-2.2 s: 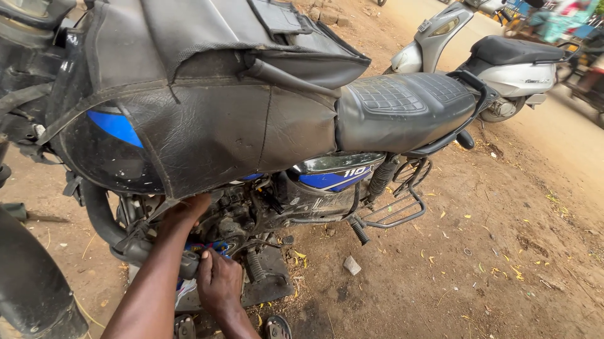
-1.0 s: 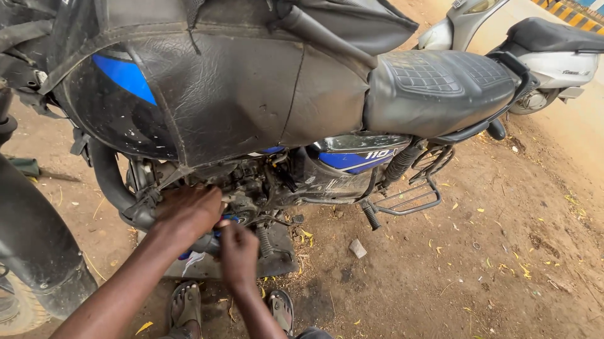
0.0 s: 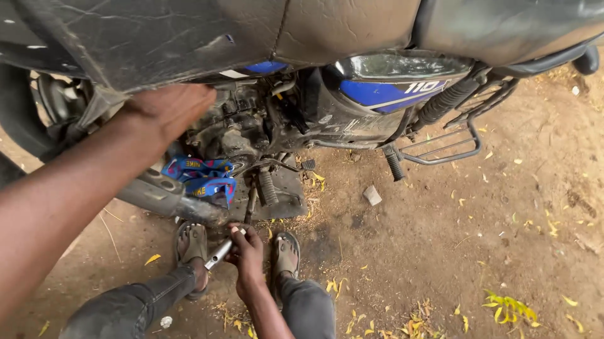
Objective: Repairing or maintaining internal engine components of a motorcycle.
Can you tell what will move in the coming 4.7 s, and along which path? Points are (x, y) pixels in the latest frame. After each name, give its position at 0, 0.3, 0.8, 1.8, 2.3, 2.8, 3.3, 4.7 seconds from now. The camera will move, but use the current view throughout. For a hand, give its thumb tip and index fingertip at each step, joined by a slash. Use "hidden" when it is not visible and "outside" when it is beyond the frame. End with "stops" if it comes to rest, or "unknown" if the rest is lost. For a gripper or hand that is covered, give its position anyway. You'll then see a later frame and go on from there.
silver tubular box spanner: (222, 251) (218, 255) (213, 259) (214, 254) (230, 262) (229, 256) (228, 249) (250, 217)
left hand: (189, 102)/(182, 96) (193, 102)/(183, 97) (181, 110)/(171, 106) (170, 209)/(166, 207) (221, 204)/(179, 209) (220, 185)/(200, 194) (164, 163)/(151, 145) (195, 129)/(191, 125)
right hand: (234, 231)/(229, 227) (228, 233)/(224, 233) (218, 236)/(216, 235) (221, 229)/(221, 223) (225, 245)/(223, 240) (231, 249)/(229, 240) (226, 229)/(222, 222) (249, 212)/(249, 198)

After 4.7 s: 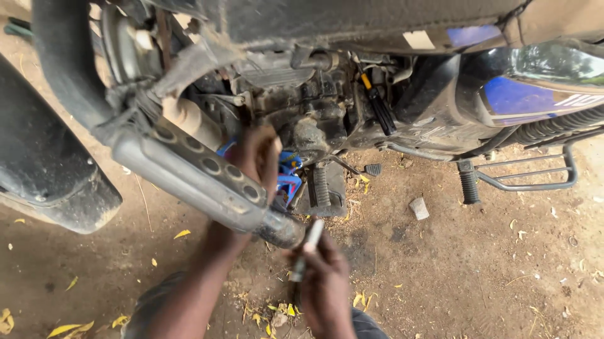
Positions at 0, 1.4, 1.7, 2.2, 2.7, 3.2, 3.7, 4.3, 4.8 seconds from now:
silver tubular box spanner: (307, 250) (309, 99) (293, 91) (272, 79) (270, 76) (266, 82) hidden hidden hidden
screwdriver with black and yellow handle: (371, 91) (371, 91) (371, 91) (371, 91) (371, 91) hidden hidden (272, 156) (237, 112)
left hand: (273, 138)/(269, 132) (270, 188)/(259, 174) (269, 174)/(263, 169) (269, 177)/(261, 168) (270, 184)/(261, 165) (264, 173)/(261, 162) (261, 163)/(264, 146) (235, 156)/(238, 138) (245, 181)/(235, 173)
right hand: (308, 245)/(309, 225) (294, 109)/(316, 86) (291, 98)/(302, 88) (281, 100)/(295, 81) (278, 100)/(282, 84) (336, 103)/(346, 96) (350, 113)/(363, 108) (276, 162)/(279, 151) (235, 128)/(230, 116)

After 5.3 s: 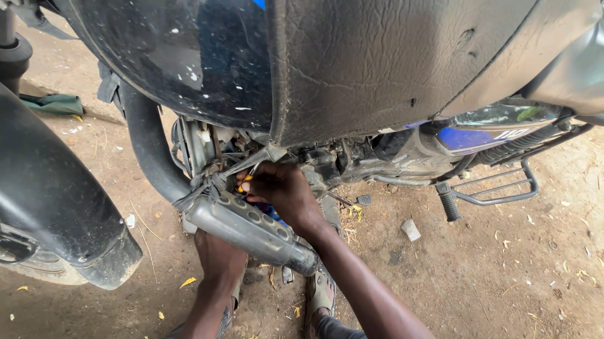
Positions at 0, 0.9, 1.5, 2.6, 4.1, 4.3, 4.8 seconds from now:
screwdriver with black and yellow handle: (245, 183) (251, 146) (249, 149) (247, 152) hidden (242, 160) (241, 170)
left hand: (245, 223)/(239, 214) (225, 206)/(203, 190) (226, 214)/(195, 194) (210, 193)/(186, 190) (210, 240)/(195, 236) (214, 217)/(193, 211) (203, 219)/(196, 205)
right hand: (250, 185)/(245, 183) (289, 153)/(295, 141) (294, 161)/(294, 155) (288, 169)/(289, 154) (296, 169)/(295, 167) (291, 172)/(291, 169) (268, 183)/(268, 175)

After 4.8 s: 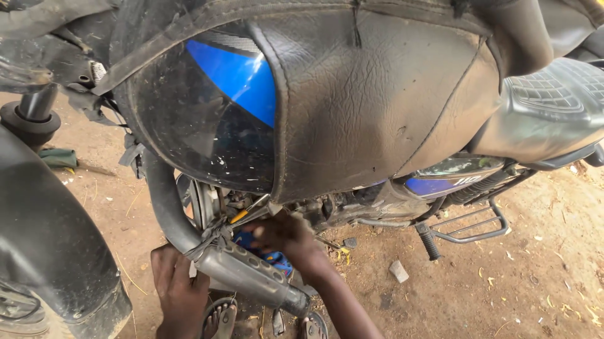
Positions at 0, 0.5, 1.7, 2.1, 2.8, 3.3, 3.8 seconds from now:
screwdriver with black and yellow handle: (240, 216) (281, 232) (335, 231) (319, 211) hidden hidden (295, 201)
left hand: (203, 262)/(197, 248) (219, 264)/(213, 252) (274, 205)/(272, 193) (271, 205)/(263, 192) (269, 202)/(263, 191) (269, 204)/(265, 192) (273, 202)/(270, 193)
right hand: (263, 226)/(262, 218) (276, 236)/(268, 237) (329, 239)/(334, 219) (324, 219)/(322, 205) (302, 204)/(305, 203) (298, 204)/(301, 199) (296, 202)/(297, 197)

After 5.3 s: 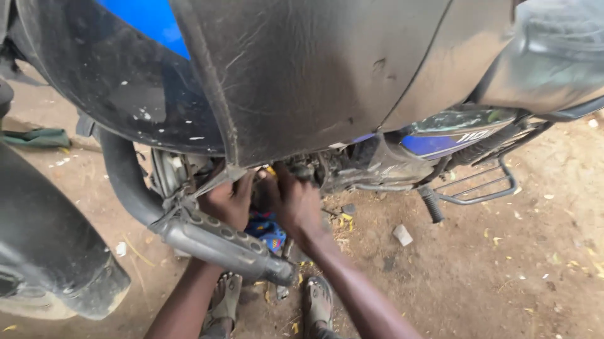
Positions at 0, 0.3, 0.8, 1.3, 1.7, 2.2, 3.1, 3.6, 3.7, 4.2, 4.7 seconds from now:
silver tubular box spanner: hidden hidden (237, 192) (258, 208) (273, 220) (270, 201) (274, 198) (277, 197) (281, 201) (259, 236) (249, 201)
screwdriver with black and yellow handle: (270, 170) (293, 184) (312, 235) (310, 237) (302, 242) (294, 240) (298, 231) (307, 231) (314, 226) (309, 207) (310, 217)
left hand: (248, 172)/(244, 165) (246, 173)/(239, 167) (238, 216)/(216, 201) (247, 227)/(208, 224) (266, 180)/(270, 169) (255, 165)/(271, 184) (260, 156)/(271, 145) (269, 158)/(276, 177) (272, 162)/(279, 177) (247, 218)/(237, 206) (247, 202)/(224, 190)
right hand: (269, 175)/(272, 165) (289, 186)/(297, 184) (311, 243)/(300, 250) (304, 249)/(298, 247) (299, 246)/(291, 257) (291, 246)/(285, 255) (298, 237)/(289, 250) (304, 236)/(302, 240) (307, 238)/(307, 232) (309, 223)/(312, 202) (299, 231)/(300, 215)

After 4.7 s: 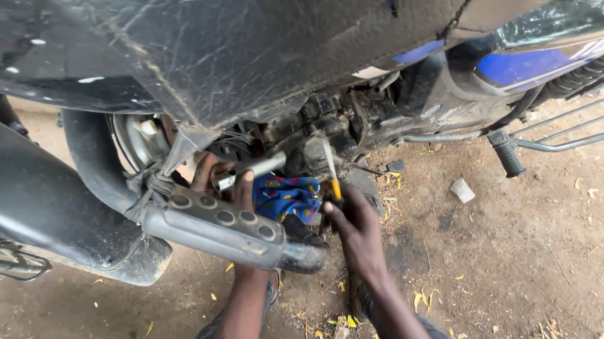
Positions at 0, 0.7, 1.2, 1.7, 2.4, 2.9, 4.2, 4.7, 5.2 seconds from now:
silver tubular box spanner: (251, 170) (249, 137) (250, 141) (254, 137) (258, 129) hidden hidden hidden hidden
screwdriver with black and yellow handle: (336, 188) (320, 198) (321, 200) (322, 202) (320, 204) (324, 197) hidden hidden hidden
left hand: (248, 172)/(218, 156) (264, 141)/(242, 130) (261, 145)/(240, 143) (264, 136)/(246, 130) (268, 125)/(252, 129) (265, 135)/(257, 131) (274, 138)/(259, 123) (261, 131)/(246, 122) (258, 128)/(241, 116)
right hand: (321, 205)/(324, 186) (312, 215)/(312, 199) (313, 217)/(313, 203) (315, 218)/(315, 203) (314, 220)/(315, 206) (318, 214)/(322, 198) (318, 121)/(327, 108) stops

